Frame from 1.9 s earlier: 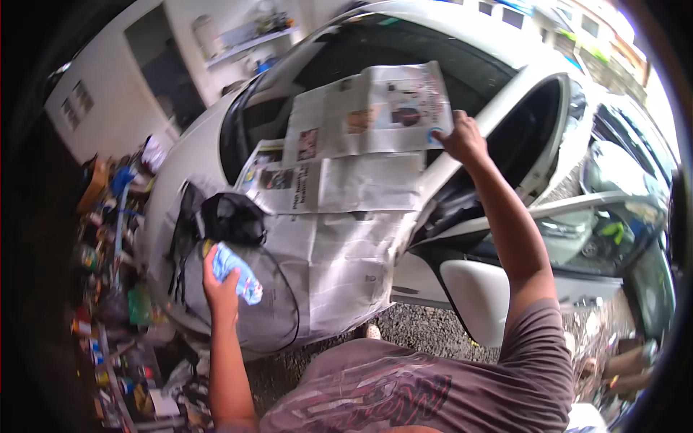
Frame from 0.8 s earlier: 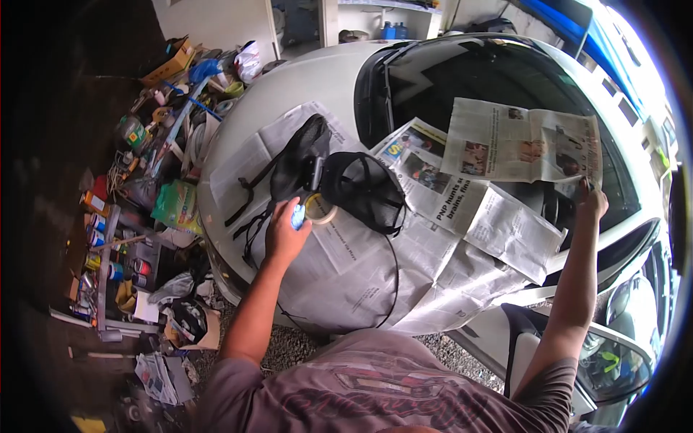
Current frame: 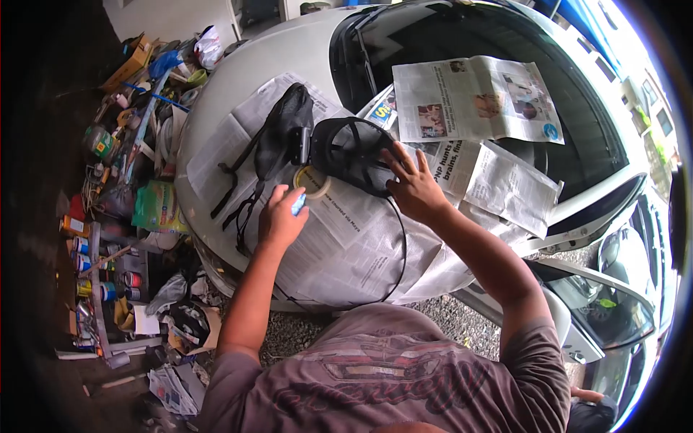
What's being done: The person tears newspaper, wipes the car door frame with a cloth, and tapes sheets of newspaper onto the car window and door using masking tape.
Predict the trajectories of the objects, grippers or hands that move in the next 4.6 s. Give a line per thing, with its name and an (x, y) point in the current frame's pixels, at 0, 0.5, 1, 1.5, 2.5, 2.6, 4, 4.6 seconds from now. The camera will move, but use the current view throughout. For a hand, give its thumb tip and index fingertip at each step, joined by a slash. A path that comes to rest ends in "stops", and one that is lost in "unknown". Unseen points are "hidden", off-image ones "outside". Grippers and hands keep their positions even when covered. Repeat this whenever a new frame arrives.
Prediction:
blue patterned cloth: (298, 205) (308, 198) (271, 178) (281, 167) (335, 121) (316, 150) (539, 244) (411, 200)
black cap with camera and cable: (351, 155) (379, 125) (373, 114) (298, 101) (352, 96) (356, 123) stops
masking tape roll: (312, 181) (312, 181) (312, 181) (312, 181) (312, 181) (312, 181) (561, 217) (551, 285)
narrow newspaper strip: (493, 182) (493, 182) (493, 182) (493, 182) (493, 182) (493, 182) (604, 226) (550, 281)
left hand: (305, 208)/(300, 189) (313, 200)/(311, 188) (281, 178)/(268, 163) (281, 134)/(265, 114) (348, 113)/(332, 88) (332, 152)/(321, 136) (546, 241)/(553, 230) (423, 205)/(419, 186)
right hand: (394, 190)/(388, 184) (430, 127)/(432, 118) (407, 89)/(411, 84) (287, 62)/(289, 55) (479, 198)/(479, 176) (487, 196)/(489, 174) (589, 265)/(594, 250) (562, 282)/(551, 281)

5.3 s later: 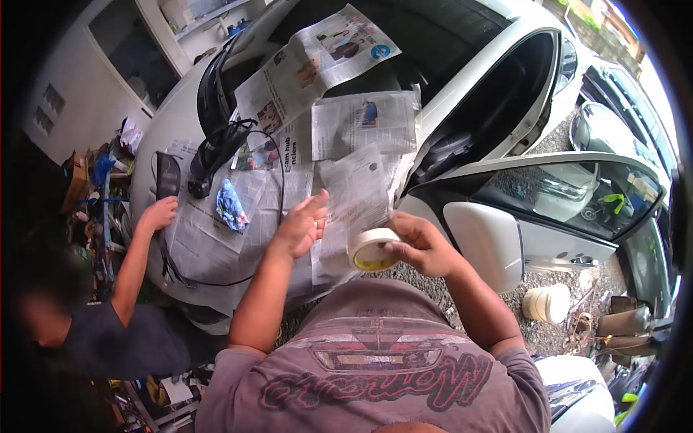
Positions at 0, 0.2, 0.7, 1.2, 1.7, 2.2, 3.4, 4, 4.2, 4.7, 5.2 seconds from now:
masking tape roll: (375, 250) (396, 238) (472, 229) (467, 234) (440, 190) (420, 154) (410, 163) (449, 158) (463, 168) (552, 246) (560, 309)
narrow newspaper strip: (355, 200) (370, 186) (431, 136) (454, 157) (461, 160) (461, 160) (461, 160) (455, 161) (455, 164) (464, 182) (569, 212)
left hand: (322, 198)/(322, 197) (331, 174)/(326, 152) (374, 81)/(358, 52) (401, 109)/(396, 86) (401, 125)/(403, 113) (411, 129)/(417, 130) (419, 122)/(417, 122) (419, 117)/(412, 90) (411, 121)/(396, 98) (413, 119)/(403, 106) (438, 82)/(431, 72)
right hand: (387, 248)/(380, 245) (407, 234)/(398, 233) (480, 232)/(473, 231) (482, 235)/(473, 231) (456, 181)/(441, 177) (432, 147)/(420, 138) (422, 147)/(421, 144) (459, 133)/(452, 135) (473, 144)/(465, 146) (575, 245)/(567, 237) (579, 317)/(575, 307)

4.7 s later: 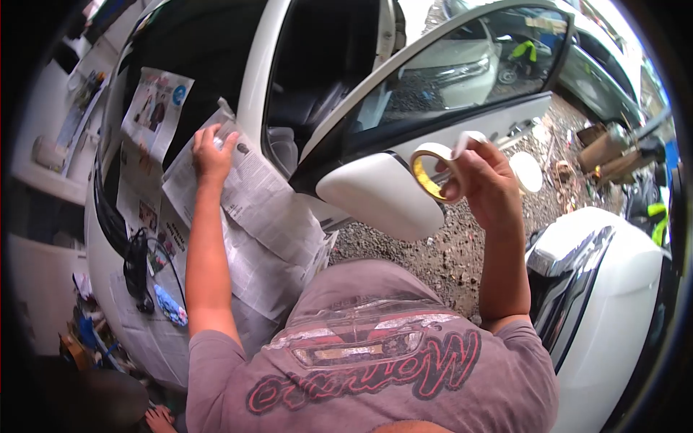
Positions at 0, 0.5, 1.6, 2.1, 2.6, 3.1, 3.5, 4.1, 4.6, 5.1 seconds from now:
masking tape roll: (435, 172) (488, 243) (585, 164) (574, 127) (525, 67) (526, 64) (523, 67) (517, 65) (519, 67) (512, 146)
narrow newspaper strip: (260, 195) (177, 315) (609, 83) (619, 107) (613, 88) (605, 91) (603, 97) (597, 98) (597, 100) (588, 100)
left hand: (234, 134)/(219, 130) (149, 149)/(137, 149) outside (519, 31)/(516, 28) (515, 30)/(520, 18) (518, 33)/(516, 29) (516, 32)/(517, 32) (515, 31)/(520, 29) (510, 40)/(517, 26) (506, 43)/(519, 27)
right hand: (470, 150)/(454, 146) (527, 240)/(516, 226) (594, 161)/(589, 159) (579, 118)/(573, 116) (526, 40)/(519, 47) (523, 31)/(523, 50) (519, 31)/(518, 50) (520, 31)/(511, 43) (519, 39)/(511, 47) (516, 139)/(511, 137)

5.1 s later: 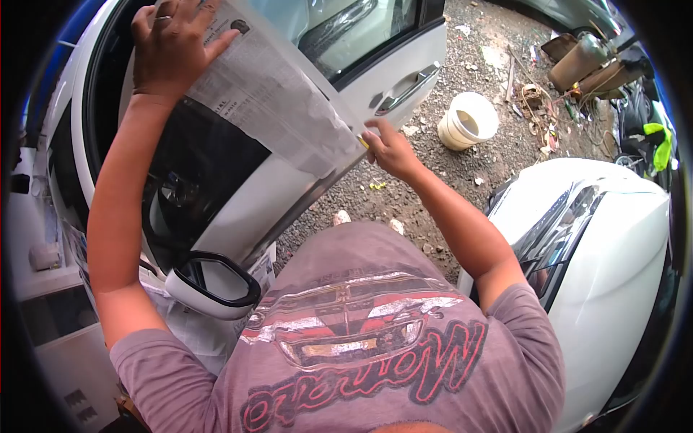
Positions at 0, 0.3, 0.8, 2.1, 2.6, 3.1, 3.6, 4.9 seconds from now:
masking tape roll: (365, 143) (365, 151) (361, 147) (360, 147) hidden hidden hidden (373, 165)
narrow newspaper strip: (271, 100) (280, 100) (278, 100) (247, 87) (251, 87) (252, 91) (254, 89) (261, 96)
left hand: (227, 29)/outside (237, 35)/outside (243, 36)/outside (310, 120)/(321, 87) (327, 151)/(332, 105) (325, 153)/(332, 106) (325, 150)/(332, 101) (323, 155)/(341, 113)
right hand: (365, 133)/(367, 125) (362, 139)/(366, 144) (358, 133)/(364, 140) (357, 134)/(364, 138) (360, 137)/(368, 135) (356, 139)/(364, 140) (356, 137)/(365, 137) (365, 148)/(382, 155)

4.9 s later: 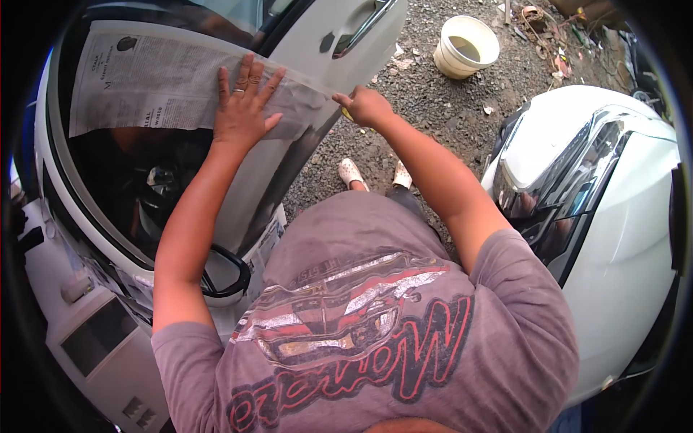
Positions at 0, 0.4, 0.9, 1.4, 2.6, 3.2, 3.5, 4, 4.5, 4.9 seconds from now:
masking tape roll: (348, 113) (345, 114) (335, 106) hidden hidden hidden hidden hidden hidden (402, 66)
narrow newspaper strip: (189, 84) (194, 86) (191, 90) (193, 87) (202, 74) (163, 86) (171, 83) (180, 85) (201, 113) (224, 148)
left hand: (279, 118)/(284, 69) (283, 120)/(290, 67) (303, 112)/(322, 90) (303, 114)/(324, 93) (252, 57)/(247, 9) unknown
right hand: (333, 97)/(357, 99) (325, 97)/(349, 100) (322, 93)/(345, 92) (327, 96)/(328, 95) (398, 152)/(401, 151) (456, 159)/(458, 144) (460, 167)/(462, 154) (456, 163)/(460, 147) (446, 156)/(447, 142) (375, 118)/(369, 84)

